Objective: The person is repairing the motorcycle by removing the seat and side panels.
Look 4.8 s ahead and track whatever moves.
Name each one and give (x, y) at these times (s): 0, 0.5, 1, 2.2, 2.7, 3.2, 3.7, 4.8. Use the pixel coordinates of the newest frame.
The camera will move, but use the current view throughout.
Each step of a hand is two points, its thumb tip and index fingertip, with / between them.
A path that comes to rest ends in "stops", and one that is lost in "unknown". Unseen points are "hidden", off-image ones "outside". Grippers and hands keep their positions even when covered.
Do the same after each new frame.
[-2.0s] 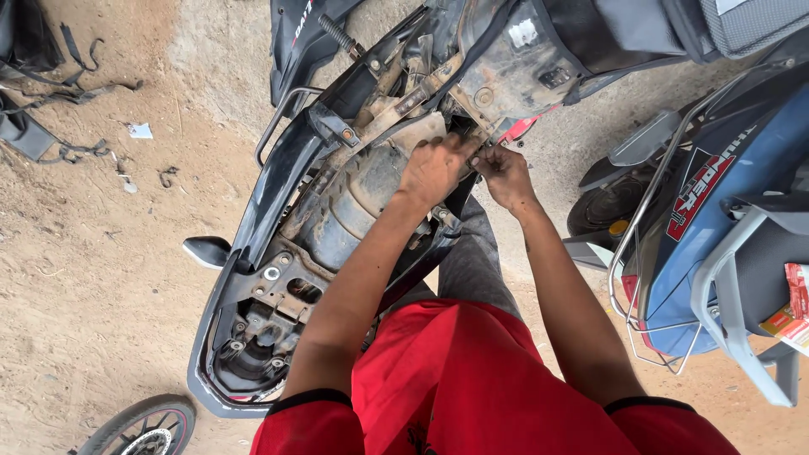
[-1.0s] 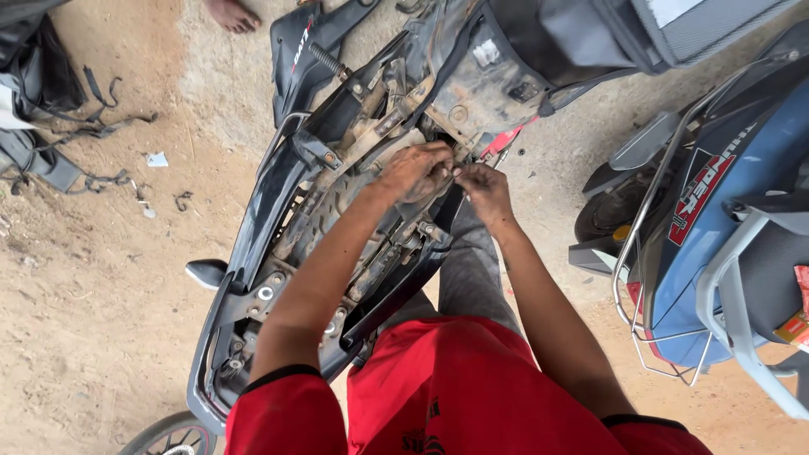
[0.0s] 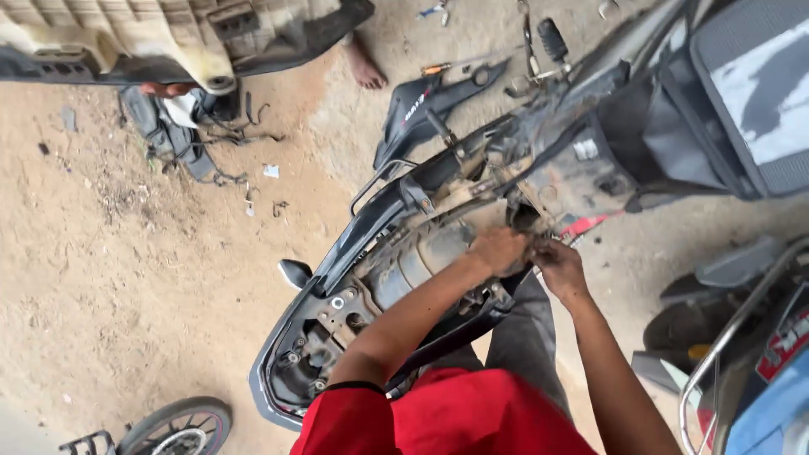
dusty fabric flap with straps: (490, 220) (502, 244) (532, 272) (555, 254) stops
left hand: (518, 257)/(512, 253) (469, 209)/(483, 234) (487, 219)/(485, 204) (504, 203)/(509, 200) (502, 200)/(499, 207) (500, 203)/(506, 202) (494, 203)/(501, 203) (480, 190)/(507, 184)
right hand: (533, 258)/(531, 251) (521, 261)/(527, 256) (550, 294)/(548, 309) (514, 207)/(517, 206) (504, 197)/(503, 193) (501, 203)/(512, 185) (505, 194)/(506, 185) (513, 212)/(508, 205)

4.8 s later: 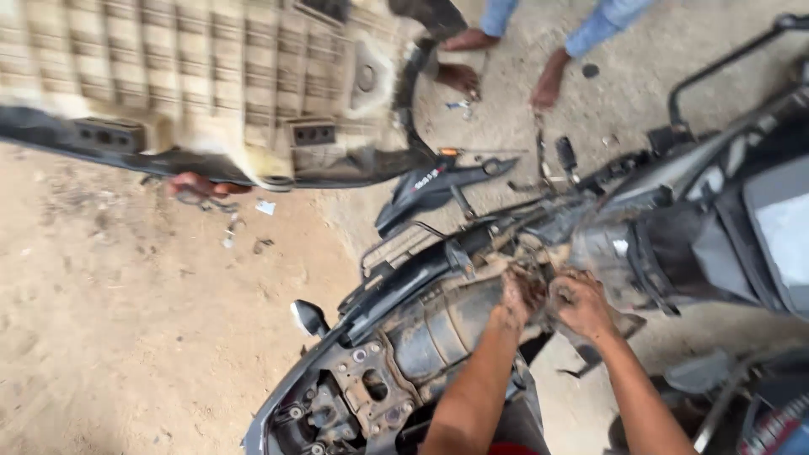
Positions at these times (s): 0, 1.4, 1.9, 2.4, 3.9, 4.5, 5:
dusty fabric flap with straps: (584, 341) (563, 380) outside (579, 392) stops
left hand: (505, 268)/(531, 267) (471, 370)/(465, 380) (492, 349)/(484, 356) (521, 330)/(530, 342) (535, 327)/(546, 318) (580, 347)/(576, 345) (591, 340)/(613, 314)
right hand: (556, 295)/(553, 288) (558, 316)/(567, 329) outside (656, 379)/(668, 375) (573, 330)/(555, 332) (581, 322)/(559, 328) (596, 351)/(582, 357)

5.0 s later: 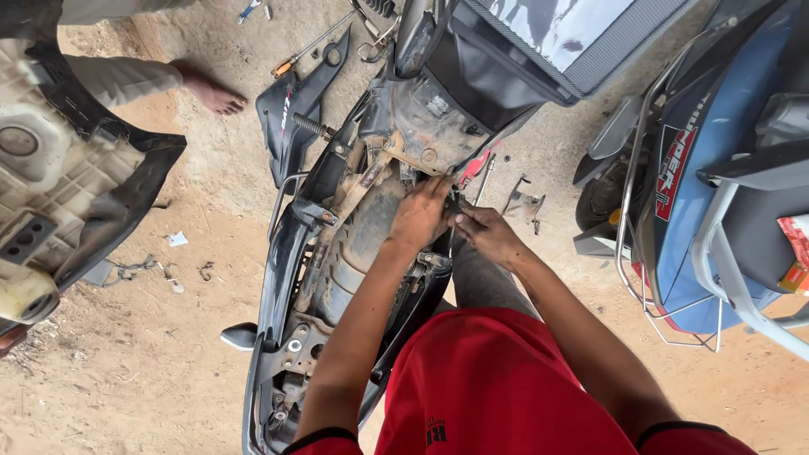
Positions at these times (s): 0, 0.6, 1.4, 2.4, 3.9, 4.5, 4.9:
left hand: (446, 210)/(448, 175) (456, 173)/(471, 148) (460, 185)/(445, 174) (459, 195)/(454, 175) (447, 187)/(443, 178) (455, 179)/(436, 174) (456, 178)/(449, 172)
right hand: (460, 213)/(453, 225) (478, 161)/(481, 155) (466, 195)/(472, 195) (475, 225)/(481, 226) (462, 179)/(454, 175) (460, 180)/(460, 168) (456, 199)/(462, 185)

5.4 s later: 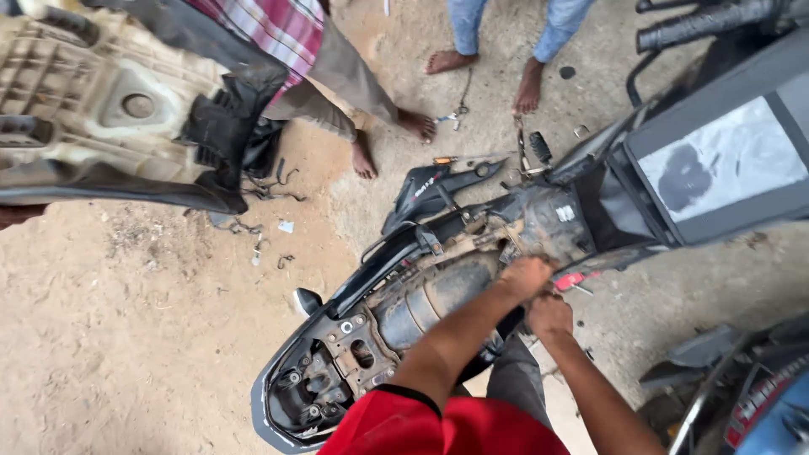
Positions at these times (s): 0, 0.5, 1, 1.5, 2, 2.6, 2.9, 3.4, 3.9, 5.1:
left hand: (542, 279)/(542, 269) (464, 329)/(458, 330) (483, 261)/(495, 253) (509, 260)/(493, 247) (494, 251)/(500, 242) (494, 259)/(495, 256) (505, 267)/(509, 269) (497, 239)/(497, 238) (515, 219)/(513, 226) (467, 225)/(465, 225)
right hand: (534, 300)/(537, 298) (510, 252)/(516, 253) (502, 195)/(505, 195) (487, 231)/(487, 229) (459, 228)/(498, 226) (469, 204)/(491, 216) (494, 245)/(505, 257) (517, 244)/(528, 254) (517, 207)/(517, 203) (495, 225)/(493, 222)

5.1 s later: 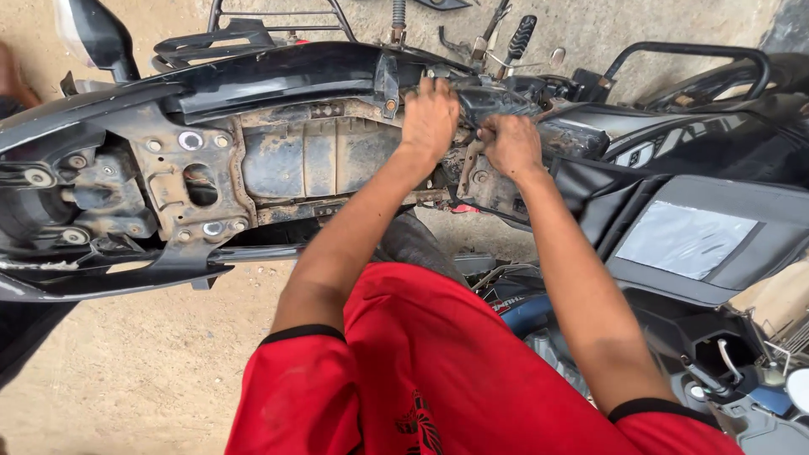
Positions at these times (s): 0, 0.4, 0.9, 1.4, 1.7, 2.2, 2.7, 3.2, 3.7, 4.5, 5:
left hand: (451, 103)/(443, 98) (436, 100)/(425, 103) (429, 122)/(422, 119) (434, 170)/(427, 171) (483, 165)/(473, 159) (486, 146)/(483, 144) (483, 152)/(479, 150) (473, 156)/(469, 145) (449, 138)/(450, 120) (453, 154)/(460, 141) (452, 162)/(460, 135)
right hand: (484, 133)/(481, 126) (476, 135)/(473, 127) (476, 142)/(477, 140) (459, 170)/(463, 182) (488, 186)/(485, 184) (505, 144)/(496, 135) (498, 146)/(490, 141) (490, 146)/(492, 131) (479, 150)/(477, 142) (458, 207)/(454, 216) (436, 197)/(435, 193)

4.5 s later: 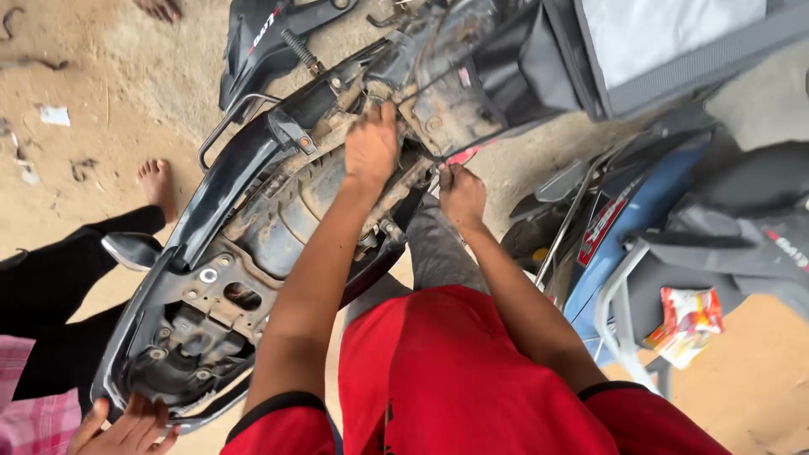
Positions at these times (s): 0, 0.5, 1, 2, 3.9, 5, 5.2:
black motorcycle seat with cream underside: hidden hidden outside outside (389, 244) (348, 234) (330, 254)
left hand: (388, 127)/(386, 112) (403, 131)/(389, 104) (443, 303)/(428, 253) unknown
right hand: (437, 164)/(445, 173) (413, 171)/(413, 167) (446, 268)/(422, 232) (392, 108)/(321, 83) unknown

